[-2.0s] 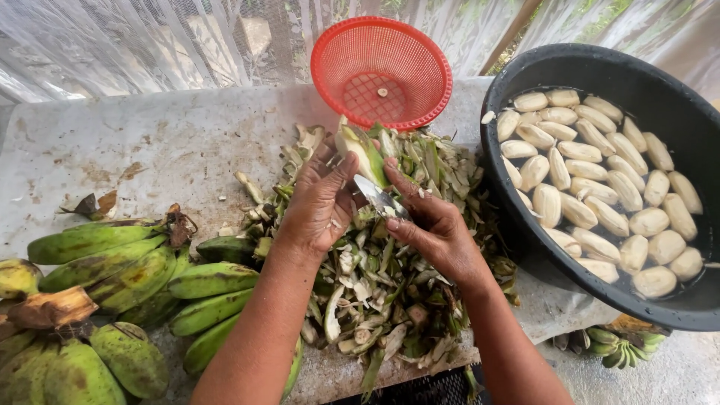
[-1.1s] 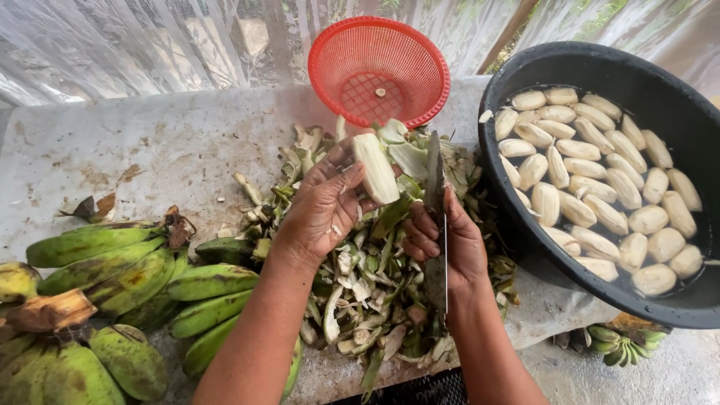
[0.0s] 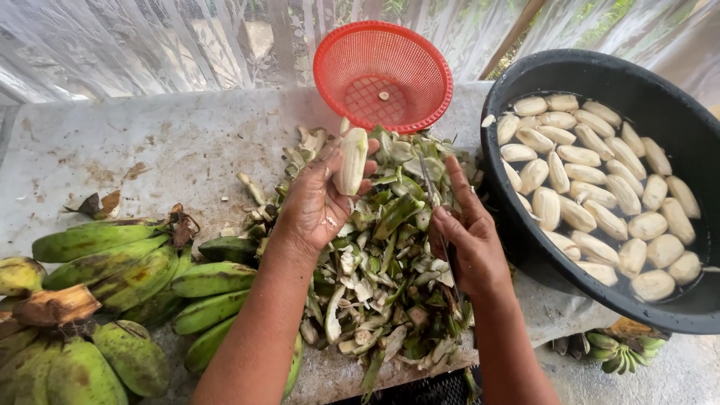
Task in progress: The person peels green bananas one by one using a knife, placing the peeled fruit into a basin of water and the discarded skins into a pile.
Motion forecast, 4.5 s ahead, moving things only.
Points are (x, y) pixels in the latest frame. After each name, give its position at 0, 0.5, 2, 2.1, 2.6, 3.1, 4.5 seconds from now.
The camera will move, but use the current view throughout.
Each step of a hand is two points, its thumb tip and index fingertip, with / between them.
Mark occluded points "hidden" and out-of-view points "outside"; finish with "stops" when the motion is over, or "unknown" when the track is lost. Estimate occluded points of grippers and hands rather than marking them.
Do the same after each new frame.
kitchen knife: (441, 225) (380, 204) (378, 204) (369, 222) (406, 179) (378, 220) (364, 209)
pale peeled banana: (351, 162) (374, 165) (361, 176) (359, 180) (364, 177) (366, 170) (356, 175)
left hand: (331, 142)/(357, 133) (355, 156)/(381, 142) (351, 156)/(371, 144) (350, 154)/(371, 143) (358, 164)/(372, 146) (351, 159)/(367, 139) (343, 153)/(363, 131)
right hand: (436, 212)/(449, 163) (377, 224)/(407, 141) (389, 217)/(392, 229) (382, 232)/(384, 239) (414, 186)/(409, 206) (392, 229)/(394, 237) (373, 218)/(372, 223)

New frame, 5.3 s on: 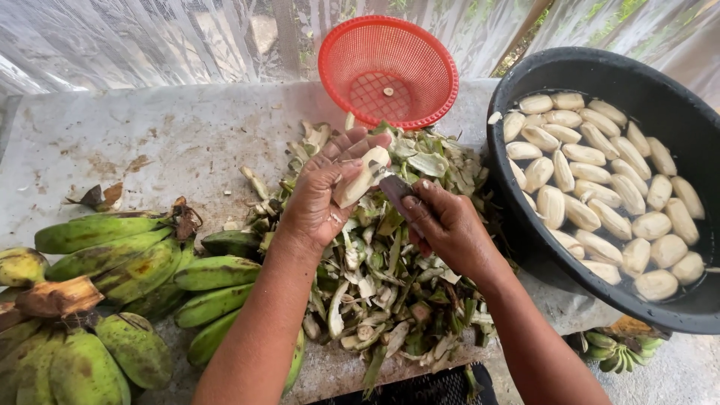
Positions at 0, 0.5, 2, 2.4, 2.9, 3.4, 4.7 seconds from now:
kitchen knife: (398, 194) (367, 222) (401, 172) (375, 198) (371, 195) (366, 196) (453, 203)
pale peeled banana: (361, 177) (359, 174) (359, 173) (355, 169) (350, 171) (346, 171) (356, 167)
left hand: (356, 165)/(360, 133) (358, 162)/(359, 129) (347, 149)/(370, 143) (339, 148)/(359, 139) (338, 150)/(356, 139) (331, 145)/(353, 137) (350, 147)/(365, 139)
right hand: (405, 201)/(409, 217) (382, 230)/(375, 233) (407, 181)/(401, 188) (387, 210)/(380, 208) (379, 204)/(380, 207) (376, 207)/(377, 194) (461, 174)/(436, 181)

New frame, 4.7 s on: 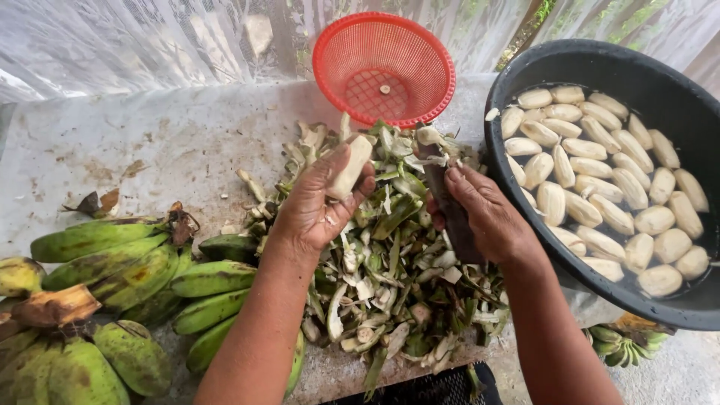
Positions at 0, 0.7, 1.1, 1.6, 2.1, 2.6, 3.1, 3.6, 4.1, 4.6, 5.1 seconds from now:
kitchen knife: (448, 202) (393, 198) (395, 193) (452, 192) (408, 188) (417, 197) (446, 221) (414, 194) (417, 194) (423, 181) (388, 221)
pale peeled banana: (350, 168) (376, 165) (381, 170) (385, 181) (386, 180) (390, 187) (389, 186) (384, 179) (381, 178) (392, 190) (378, 179)
left hand: (343, 149)/(359, 140) (354, 156)/(377, 141) (362, 167)/(383, 147) (379, 177)/(392, 151) (387, 188)/(396, 157) (392, 202)/(394, 167) (396, 204)/(388, 162) (394, 205)/(398, 153) (373, 175)/(387, 140) (377, 185)/(397, 150) (364, 169)/(385, 144)
right hand: (455, 173)/(431, 180) (397, 222)/(415, 156) (395, 215)/(405, 148) (448, 175)/(437, 138) (408, 212)/(411, 159) (426, 217)/(410, 177) (449, 183)/(426, 218) (413, 219)/(418, 162) (424, 218)/(425, 167) (428, 199)/(431, 163) (390, 242)/(395, 185)

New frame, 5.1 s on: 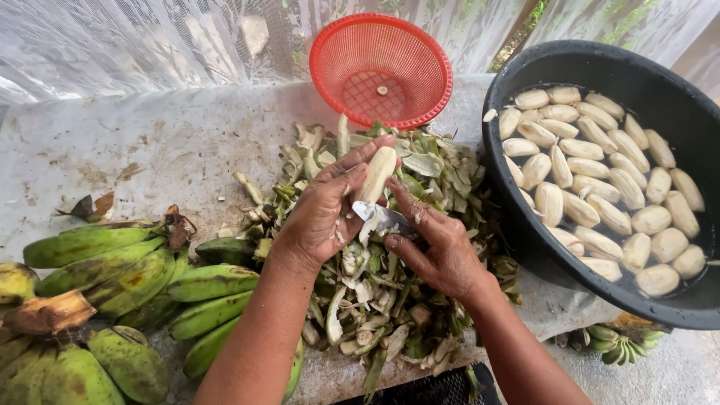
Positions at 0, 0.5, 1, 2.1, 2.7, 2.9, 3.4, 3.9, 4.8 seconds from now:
kitchen knife: (386, 219) (415, 186) (419, 176) (376, 208) (436, 184) (563, 157) (417, 200) (430, 258) (435, 263)
pale peeled banana: (376, 178) (374, 181) (382, 186) (368, 180) (397, 191) (534, 123) hidden hidden hidden
green banana: (226, 251) (226, 251) (226, 251) (226, 251) (226, 251) (226, 251) (228, 250) (229, 249) (279, 199)
left hand: (362, 167)/(383, 142) (364, 168)/(383, 143) (374, 176)/(391, 149) (362, 164)/(380, 142) (387, 176)/(390, 162) (364, 158)/(368, 152) (267, 178)/(251, 188) (237, 258)/(234, 230) (304, 219)/(281, 98)
right hand: (388, 241)/(393, 184) (423, 201)/(421, 158) (430, 193)/(425, 164) (396, 232)/(386, 193) (408, 199)/(408, 176) (527, 136)/(542, 118) (400, 208)/(393, 170) (418, 276)/(397, 243) (452, 260)/(414, 223)

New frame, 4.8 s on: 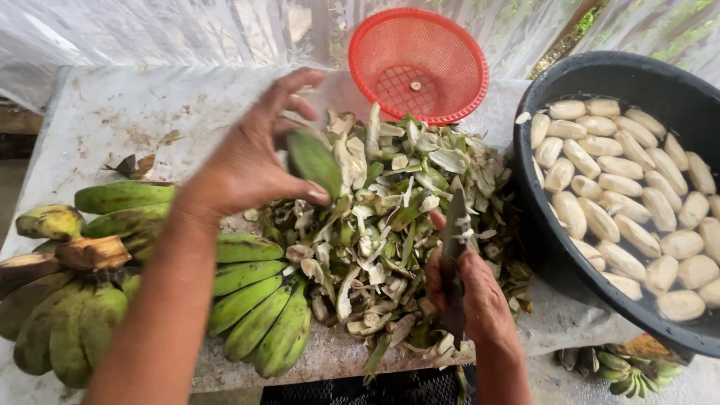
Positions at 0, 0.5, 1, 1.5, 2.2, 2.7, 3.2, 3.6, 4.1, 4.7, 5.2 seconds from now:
kitchen knife: (454, 256) (457, 265) (455, 267) (420, 191) (434, 191) (459, 209) (393, 183) (396, 180) (411, 182) (389, 191) (428, 189)
green banana: (314, 164) (370, 177) (399, 162) (410, 158) (416, 171) (375, 140) (398, 134) (388, 131) (384, 133) (393, 154) (381, 142)
left hand: (331, 196)/(324, 77) (356, 180)/(351, 136) (388, 199)/(388, 146) (406, 180)/(409, 132) (414, 195)/(410, 144) (366, 139)/(376, 121) (352, 136)/(397, 139) (359, 138)/(392, 137) (379, 149)/(385, 134) (359, 125)/(405, 142) (392, 155)/(379, 125)
right hand: (471, 253)/(437, 216) (459, 250)/(435, 230) (454, 257)/(443, 225) (427, 213)/(439, 158) (432, 197)/(436, 177) (479, 194)/(434, 170) (395, 210)/(423, 158) (403, 201)/(422, 160) (415, 186)/(421, 157) (391, 214)/(419, 151) (429, 183)/(416, 181)

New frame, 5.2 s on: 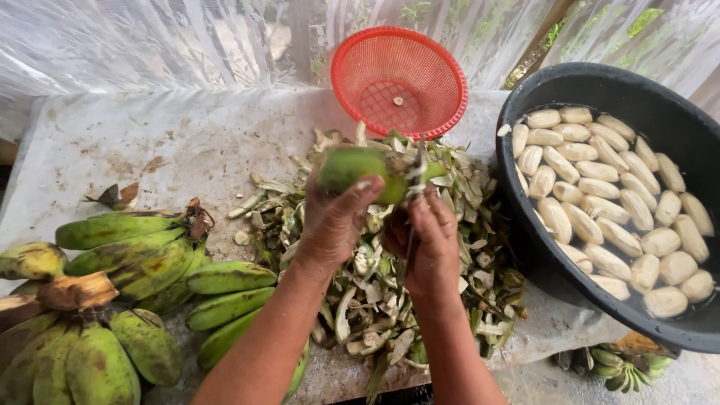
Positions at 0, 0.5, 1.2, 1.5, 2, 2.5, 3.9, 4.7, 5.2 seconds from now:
kitchen knife: (414, 208) (379, 201) (407, 252) (404, 256) (408, 255) (468, 243) (403, 225) (383, 217) (403, 235)
green banana: (366, 174) (369, 184) (358, 191) (356, 194) (352, 204) (346, 182) (360, 181) (365, 174) (358, 175)
left hand: (376, 180)/(361, 148) (346, 163)/(371, 160) (379, 193)/(372, 178) (376, 203)/(375, 185) (369, 223)/(378, 200) (349, 166)/(343, 147) (347, 160)/(366, 149) (348, 156)/(377, 152) (345, 156)/(363, 135)
right hand: (414, 203)/(401, 200) (386, 222)/(399, 174) (426, 233)/(394, 218) (427, 236)/(388, 226) (440, 222)/(402, 219) (473, 224)/(448, 197) (402, 244)/(406, 196) (382, 236)/(390, 190) (420, 212)/(397, 212)

